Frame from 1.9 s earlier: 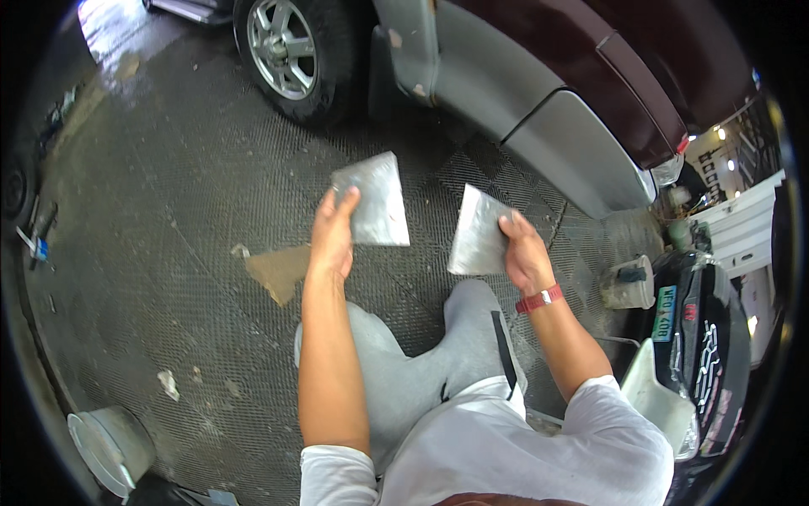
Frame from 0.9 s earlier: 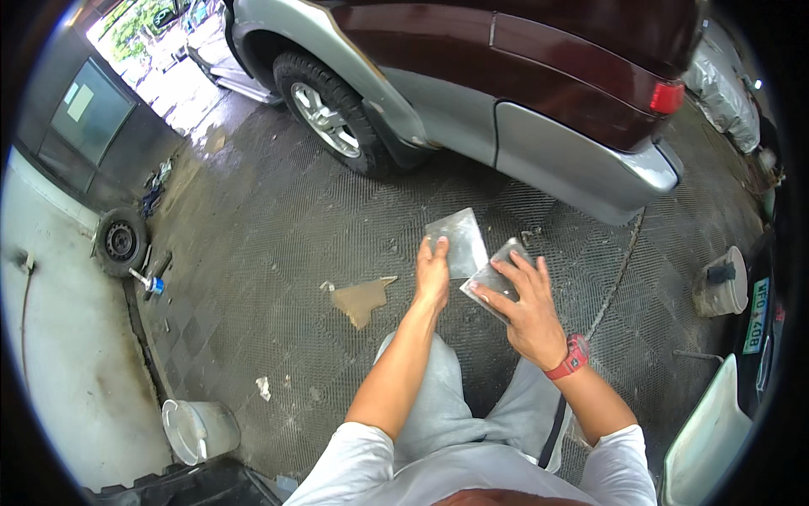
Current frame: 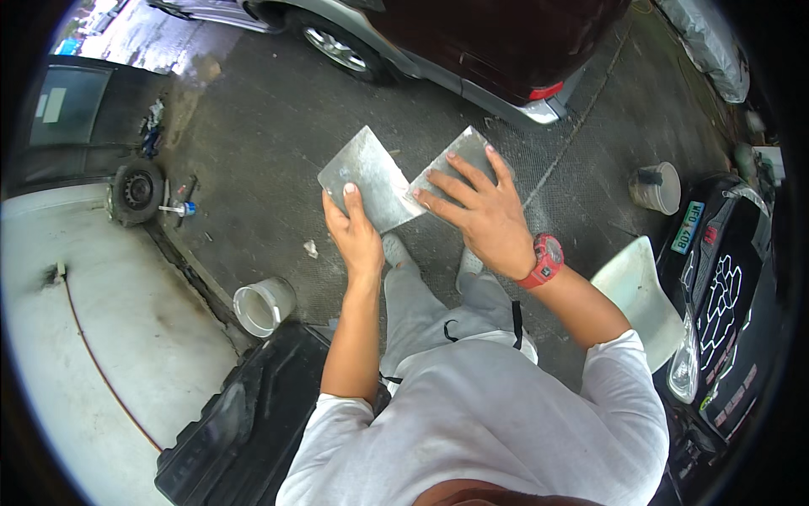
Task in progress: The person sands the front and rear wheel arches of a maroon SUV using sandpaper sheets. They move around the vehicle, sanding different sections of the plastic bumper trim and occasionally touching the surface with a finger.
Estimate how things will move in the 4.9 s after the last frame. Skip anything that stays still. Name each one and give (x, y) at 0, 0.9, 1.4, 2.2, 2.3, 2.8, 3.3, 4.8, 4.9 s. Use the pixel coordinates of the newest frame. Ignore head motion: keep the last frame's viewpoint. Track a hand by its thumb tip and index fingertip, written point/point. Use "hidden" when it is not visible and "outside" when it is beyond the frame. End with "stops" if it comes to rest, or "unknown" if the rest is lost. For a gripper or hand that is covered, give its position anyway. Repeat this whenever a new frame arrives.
square metal putty spreader: (370, 180) (229, 155) (259, 151) (258, 130) (258, 129) (264, 126) (264, 123) (271, 120) (273, 120)
square metal putty spreader: (455, 173) (304, 171) (382, 103) (386, 63) (386, 63) (389, 62) (391, 62) (380, 69) (378, 75)
left hand: (347, 186)/(346, 172) (204, 157)/(213, 149) (251, 135)/(254, 138) (258, 120)/(258, 123) (257, 119)/(258, 122) (263, 115)/(264, 118) (263, 112)/(264, 115) (271, 107)/(270, 111) (273, 106)/(272, 110)
right hand: (457, 213)/(421, 196) (309, 200)/(277, 185) (390, 100)/(392, 91) (363, 58)/(374, 48) (365, 58)/(375, 48) (366, 57)/(376, 47) (367, 58)/(377, 49) (361, 68)/(377, 58) (362, 75)/(379, 68)

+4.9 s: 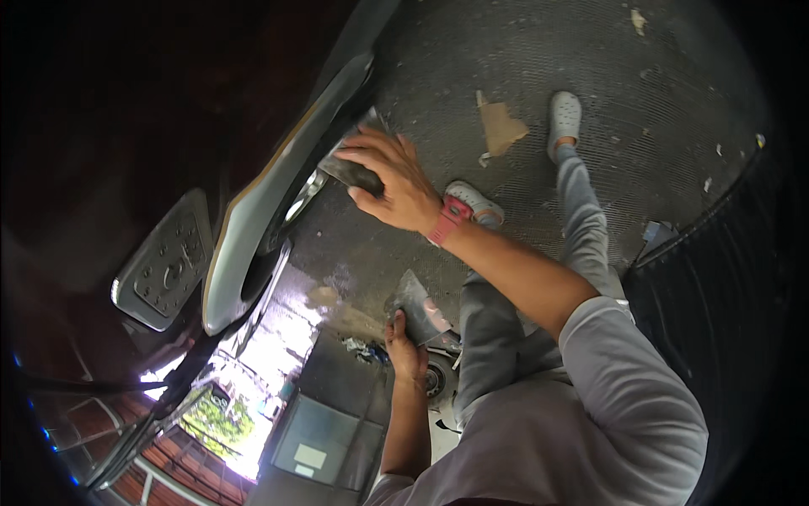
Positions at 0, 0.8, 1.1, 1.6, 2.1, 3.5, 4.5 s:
square metal putty spreader: (418, 307) (687, 40) hidden hidden hidden hidden hidden
left hand: (399, 311)/(402, 304) (700, 16)/outside unknown

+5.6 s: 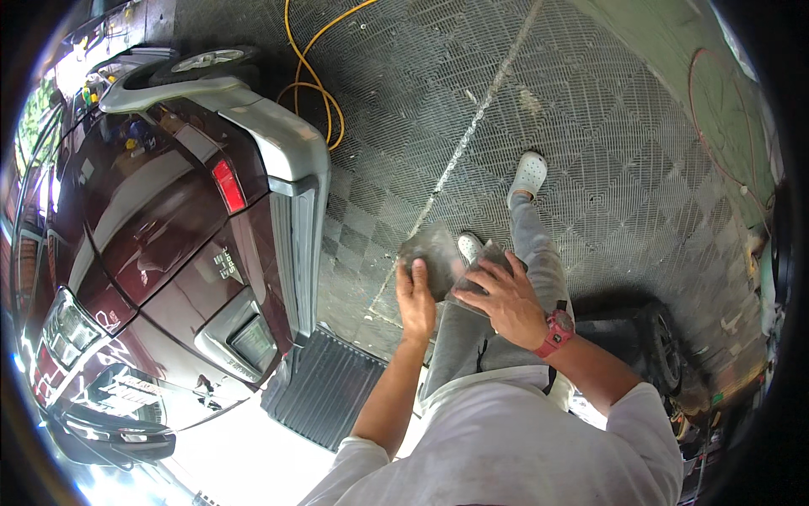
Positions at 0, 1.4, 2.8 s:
square metal putty spreader: (431, 262) (447, 291) (457, 292)
square metal putty spreader: (484, 272) (379, 146) (419, 188)
left hand: (418, 262)/(415, 251) (431, 283)/(439, 281) (441, 291)/(446, 284)
right hand: (485, 300)/(461, 290) (391, 157)/(367, 142) (423, 190)/(406, 169)

